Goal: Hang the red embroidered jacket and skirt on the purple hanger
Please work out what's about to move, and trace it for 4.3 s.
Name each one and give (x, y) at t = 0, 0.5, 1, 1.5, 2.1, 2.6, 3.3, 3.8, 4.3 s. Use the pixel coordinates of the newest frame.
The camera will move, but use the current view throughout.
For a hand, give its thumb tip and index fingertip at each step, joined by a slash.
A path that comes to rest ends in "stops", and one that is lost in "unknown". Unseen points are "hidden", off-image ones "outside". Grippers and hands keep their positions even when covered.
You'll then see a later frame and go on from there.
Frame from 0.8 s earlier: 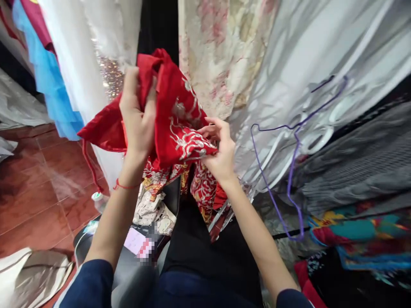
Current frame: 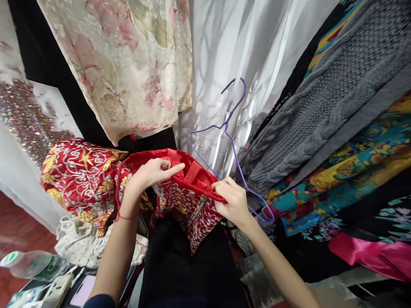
red embroidered skirt: (186, 195) (203, 209) (213, 213) (212, 207) (214, 211) (218, 216) (222, 217) (215, 205) (208, 207)
purple wire hanger: (223, 144) (221, 146) (223, 145) (220, 144) (215, 149) (211, 146) (213, 144) (216, 146) (214, 148)
left hand: (180, 166)/(164, 174) (183, 168)/(180, 149) (175, 202)/(173, 200) (179, 156)/(180, 157) (206, 148)/(203, 151) (178, 155)/(178, 157) (179, 157)/(178, 159) (178, 167)/(177, 172) (176, 172)/(170, 176)
right hand: (221, 194)/(215, 201) (259, 202)/(245, 204) (274, 202)/(263, 203) (276, 204)/(262, 200) (283, 216)/(274, 222) (291, 215)/(289, 229) (299, 222)/(294, 239) (282, 173)/(274, 176) (244, 167)/(240, 173)

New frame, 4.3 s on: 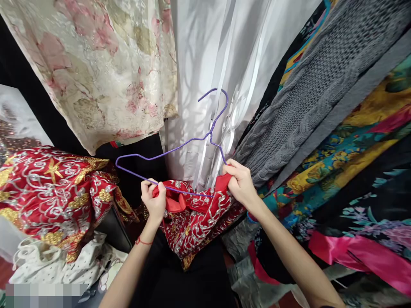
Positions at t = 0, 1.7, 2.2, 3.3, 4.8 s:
red embroidered skirt: (195, 218) (194, 212) (198, 211) (199, 215) (198, 197)
purple wire hanger: (200, 156) (203, 153) (211, 153) (217, 153) (219, 145)
left hand: (162, 182)/(155, 186) (118, 144)/(115, 153) (157, 150)/(154, 145) (161, 160)/(155, 163) (161, 154)/(166, 143)
right hand: (228, 176)/(225, 181) (228, 167)/(230, 176) (230, 168)/(230, 163) (215, 213)/(223, 221) (171, 158)/(179, 157)

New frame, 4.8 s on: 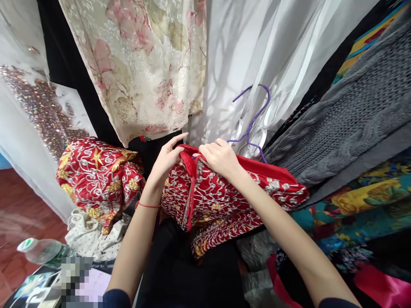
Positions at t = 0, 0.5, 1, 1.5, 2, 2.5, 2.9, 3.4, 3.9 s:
red embroidered skirt: (218, 197) (221, 196) (238, 190) (240, 191) (240, 193) (242, 191) (243, 192) (245, 191) (246, 192)
left hand: (184, 150)/(189, 139) (193, 151)/(192, 151) (183, 183)/(182, 183) (195, 200)/(193, 201) (193, 197)/(192, 203) (194, 193)/(192, 195) (192, 192)/(191, 197) (194, 193)/(192, 199) (195, 193)/(193, 196)
right hand: (194, 154)/(201, 154) (190, 151)/(200, 148) (199, 147)/(203, 154) stops

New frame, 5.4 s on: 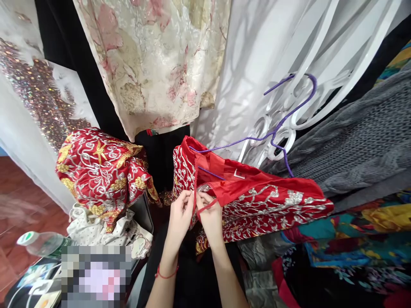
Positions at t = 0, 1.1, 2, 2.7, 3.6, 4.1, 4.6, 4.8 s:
red embroidered skirt: (247, 204) (241, 204) (250, 195) (227, 189) (242, 203) (246, 199) (239, 199) (241, 197)
left hand: (194, 195)/(197, 200) (194, 195)/(195, 197) (195, 184)/(193, 185) (193, 140)/(193, 142) (183, 150)/(188, 151) (191, 141)/(192, 140) (189, 140)/(190, 143) (191, 142)/(191, 147)
right hand: (194, 193)/(192, 197) (198, 178)/(201, 186) (223, 176)/(219, 171) (293, 165)/(283, 170) (318, 187)/(318, 193) (341, 197)/(345, 203) (315, 206)/(317, 212) (322, 186)/(329, 186)

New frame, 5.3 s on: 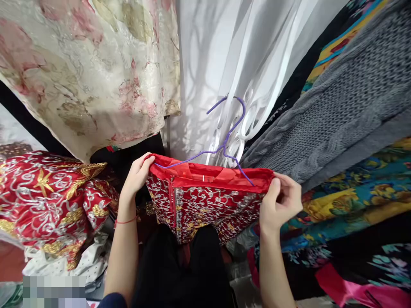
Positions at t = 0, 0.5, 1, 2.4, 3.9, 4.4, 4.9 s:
red embroidered skirt: (207, 201) (210, 202) (208, 205) (217, 206) (214, 203) stops
left hand: (155, 156)/(153, 165) (156, 182)/(150, 173) (157, 194)/(143, 174) (177, 223)/(179, 225) (164, 211)/(161, 204) (168, 215)/(170, 212) (150, 207)/(152, 208)
right hand: (275, 182)/(272, 179) (172, 205)/(171, 207) (172, 210)/(176, 211) (174, 217)/(171, 214) (174, 218)/(168, 215) (175, 216)/(168, 218) (178, 215)/(174, 218)

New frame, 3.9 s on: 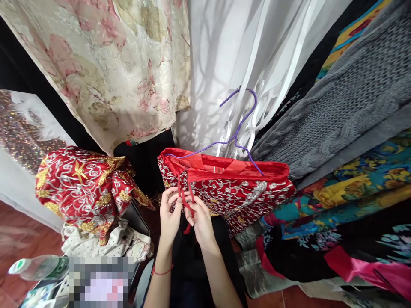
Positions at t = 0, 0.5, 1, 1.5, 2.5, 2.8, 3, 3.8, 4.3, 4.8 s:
left hand: (181, 196)/(177, 191) (184, 200)/(185, 198) (167, 193)/(168, 195) (182, 197)/(184, 193) (183, 200)/(183, 210) (183, 178)/(185, 174) (185, 174)/(188, 173) (178, 177)/(182, 179) (176, 173)/(176, 177) (195, 189)/(192, 185)
right hand: (189, 202)/(184, 201) (190, 200)/(184, 203) (193, 200)/(189, 203) (193, 208)/(194, 200) (183, 180)/(181, 187) (188, 179)/(182, 185) (187, 174)/(181, 180) (199, 163)/(194, 171) (195, 173)/(187, 173) (190, 183)/(182, 184)

